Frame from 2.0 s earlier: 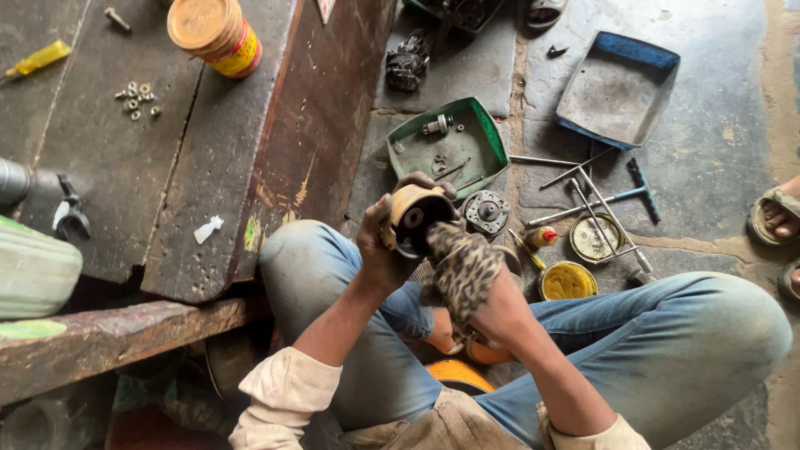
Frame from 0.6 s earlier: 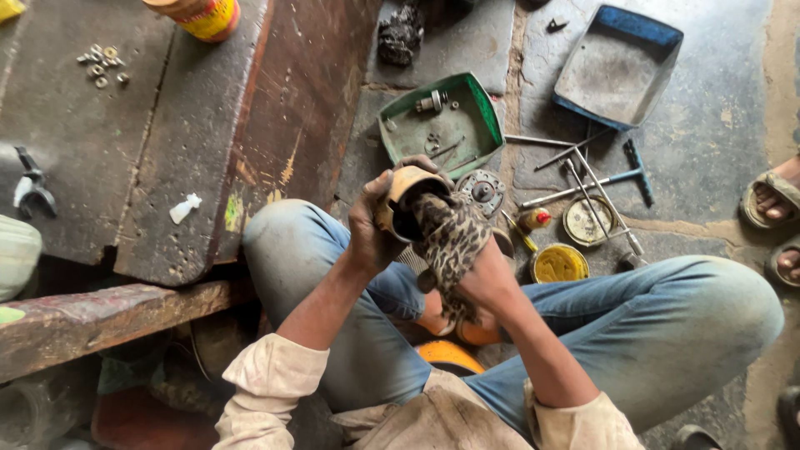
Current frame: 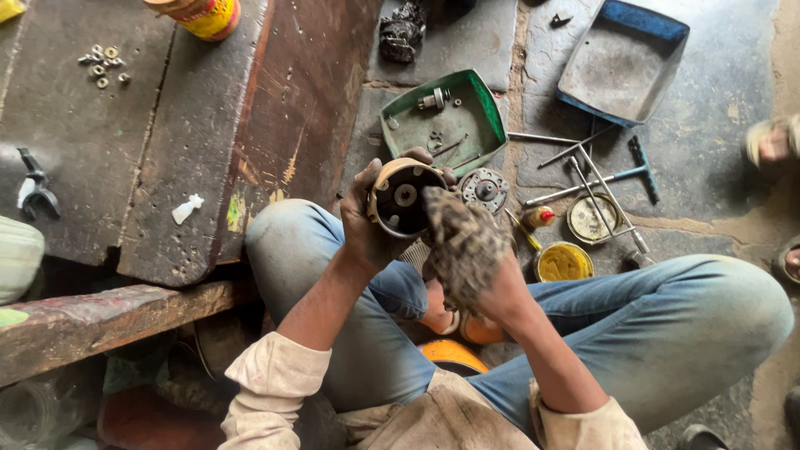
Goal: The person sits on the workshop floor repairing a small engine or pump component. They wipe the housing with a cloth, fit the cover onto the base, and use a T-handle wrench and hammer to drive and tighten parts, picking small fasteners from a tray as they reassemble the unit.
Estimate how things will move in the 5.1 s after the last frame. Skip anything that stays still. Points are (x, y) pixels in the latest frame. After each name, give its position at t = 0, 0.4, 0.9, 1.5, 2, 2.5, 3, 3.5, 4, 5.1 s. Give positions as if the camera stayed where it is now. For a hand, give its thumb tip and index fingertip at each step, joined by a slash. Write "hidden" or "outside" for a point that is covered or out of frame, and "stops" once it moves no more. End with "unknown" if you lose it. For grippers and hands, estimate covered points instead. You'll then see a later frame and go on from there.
tan metal motor end cover: (408, 198) (401, 196) (425, 212) (459, 213) (403, 184) (411, 184) (459, 155) (457, 159) (463, 164) (464, 164)
leopard-print cloth: (464, 246) (488, 247) (456, 274) (501, 255) (435, 258) (425, 244) (416, 231) stops
left hand: (370, 159)/(424, 159) (357, 167)/(415, 158) (402, 203)/(442, 183) (469, 271)/(431, 151) (430, 216)/(384, 139) (426, 217)/(395, 154) (438, 124)/(480, 127) (437, 131)/(469, 135) (440, 132)/(474, 138) (440, 141)/(475, 149)
right hand: (441, 258)/(440, 208) (446, 266)/(443, 234) (451, 268)/(443, 251) (508, 222)/(476, 197) (423, 231)/(412, 218) (378, 235)/(373, 219) (571, 270)/(584, 248) (553, 277)/(554, 260) (564, 253)/(575, 206) (477, 215)/(491, 174)

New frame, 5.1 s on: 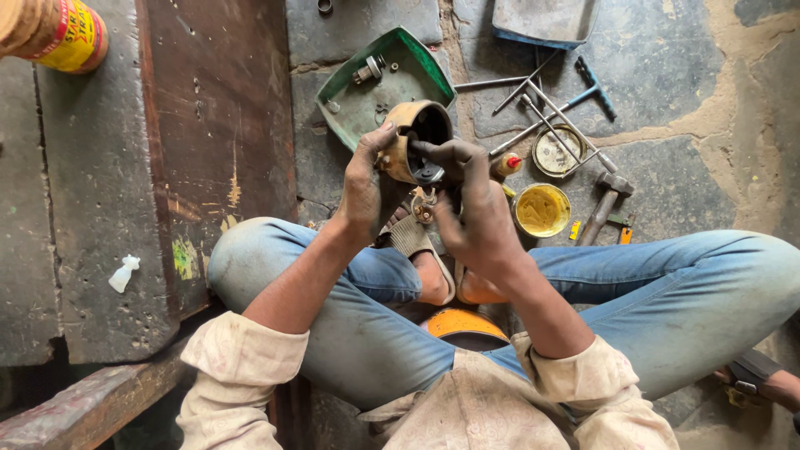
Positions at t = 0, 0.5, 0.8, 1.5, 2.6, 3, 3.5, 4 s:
tan metal motor end cover: (416, 141) (421, 150) (420, 154) (423, 153) (416, 148) (386, 125) (393, 105) (290, 78)
leopard-print cloth: (385, 223) (385, 223) (385, 223) (385, 223) (385, 223) (365, 228) (355, 225) (344, 217)
left hand: (383, 123)/(423, 121) (382, 114)/(434, 120) (373, 110)/(435, 126) (376, 109)/(439, 125) (381, 119)/(426, 133) (352, 99)/(396, 94) (398, 109)/(385, 68) (250, 73)/(281, 52)
right hand: (444, 192)/(447, 146) (461, 192)/(459, 143) (455, 198)/(443, 148) (475, 199)/(474, 143) (449, 214)/(446, 167) (374, 245)/(349, 226) (369, 228)/(358, 219) (352, 210)/(357, 195)

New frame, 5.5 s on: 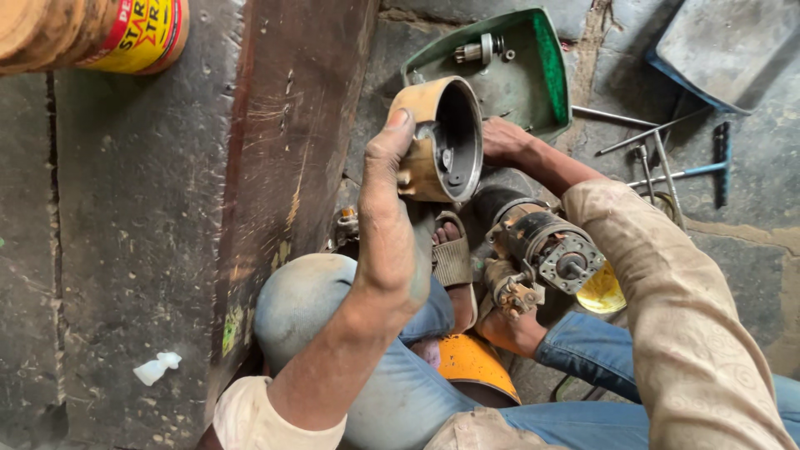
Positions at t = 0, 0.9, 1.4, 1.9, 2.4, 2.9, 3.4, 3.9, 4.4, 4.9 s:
tan metal motor end cover: (438, 139) (515, 204) (552, 261) outside (641, 378) (663, 294) (656, 279) (645, 298) (645, 311) (607, 321)
starter motor body: (540, 244) (544, 267) (554, 272) (555, 292) (552, 348) (551, 256) (538, 229) (529, 231) (534, 242) (520, 261)
left hand: (389, 125)/(439, 113) (510, 177)/(529, 172) (567, 270)/(570, 211) outside (592, 384)/(673, 361) (550, 289)/(528, 243) (509, 264)/(507, 248) (514, 261)/(498, 252) (531, 281)/(509, 270) (526, 283)/(513, 266)
right hand: (452, 148)/(446, 140) (589, 314)/(596, 306) (579, 324)/(585, 311) (627, 332)/(622, 293) (604, 416)/(677, 309) (646, 347)/(666, 253) (631, 326)/(671, 232) (626, 339)/(671, 250) (608, 342)/(670, 262) (578, 351)/(623, 283)

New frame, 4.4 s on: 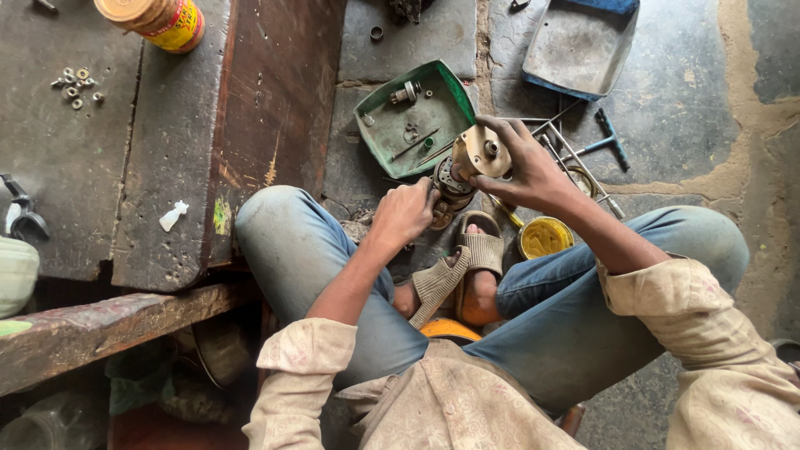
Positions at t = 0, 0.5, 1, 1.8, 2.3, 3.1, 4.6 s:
tan metal motor end cover: (481, 154) (464, 170) (473, 154) (464, 159) (459, 167) (463, 159) (457, 165)
starter motor body: (451, 185) (444, 202) (447, 190) (444, 197) (442, 202) (444, 192) (435, 199)
left hand: (437, 190)/(425, 192) (434, 193)/(426, 187) (426, 199)/(425, 183) (421, 202)/(426, 180) (422, 200)/(426, 179) (432, 198)/(422, 165) (425, 193)/(419, 167)
right hand: (471, 186)/(478, 115) (460, 205)/(457, 134) (461, 192)/(469, 118) (456, 196)/(465, 121) (452, 204)/(458, 135) (456, 200)/(465, 125) (450, 199)/(456, 131)

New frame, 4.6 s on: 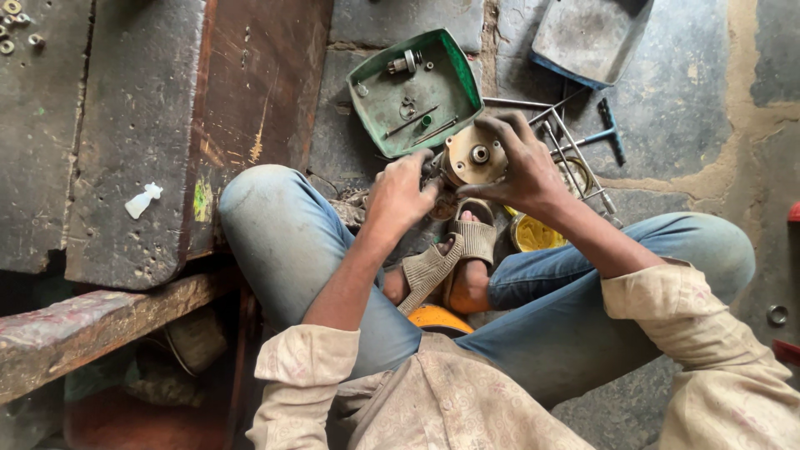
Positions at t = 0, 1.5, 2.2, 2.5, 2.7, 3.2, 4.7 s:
long steel T-handle wrench: (576, 151) (576, 151) (576, 151) (576, 151) (576, 151) (576, 131) (562, 202)
left hand: (434, 183)/(428, 153) (439, 180)/(429, 179) (438, 176)/(429, 174) (463, 121)/(459, 115) (492, 112)/(496, 129) (497, 139)/(498, 149) (500, 133)/(496, 142)
right hand: (463, 193)/(478, 118) (474, 200)/(470, 121) (476, 197)/(474, 124) (597, 73)/(596, 74) (602, 126)/(605, 131) (592, 150)/(599, 148) (614, 277)/(614, 287)

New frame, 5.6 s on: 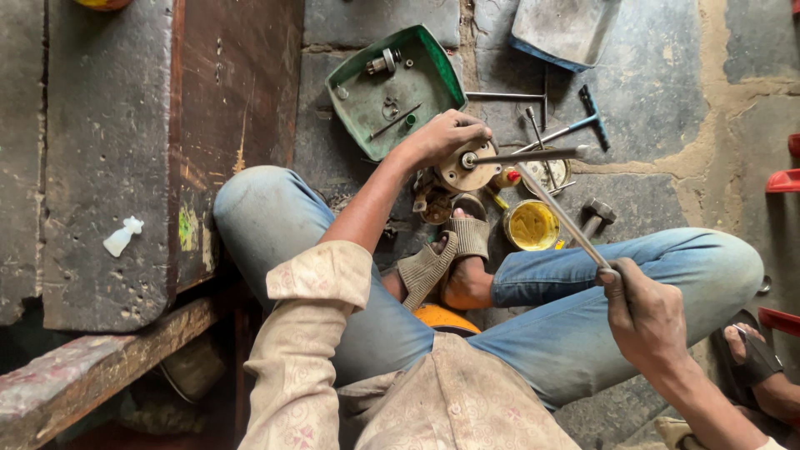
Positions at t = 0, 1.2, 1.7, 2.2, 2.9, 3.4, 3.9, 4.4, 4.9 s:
long steel T-handle wrench: (552, 204) (554, 207) (561, 218) (555, 212) (556, 103) (461, 64) (471, 68) (566, 205) (548, 212)
left hand: (488, 133)/(484, 140) (485, 130)/(486, 139) (485, 130)/(486, 142) (485, 134)/(482, 138) (431, 186)/(423, 166) (429, 185)/(423, 178) (420, 144)/(417, 139) (478, 126)/(483, 141) (476, 125)/(481, 138)
right hand: (605, 271)/(608, 277) (602, 274)/(602, 279) (598, 274)/(600, 283) (599, 279)/(601, 285) (515, 217)/(550, 178) (464, 198)/(477, 131) (493, 180)/(497, 136) (622, 267)/(633, 278) (603, 269)/(615, 281)

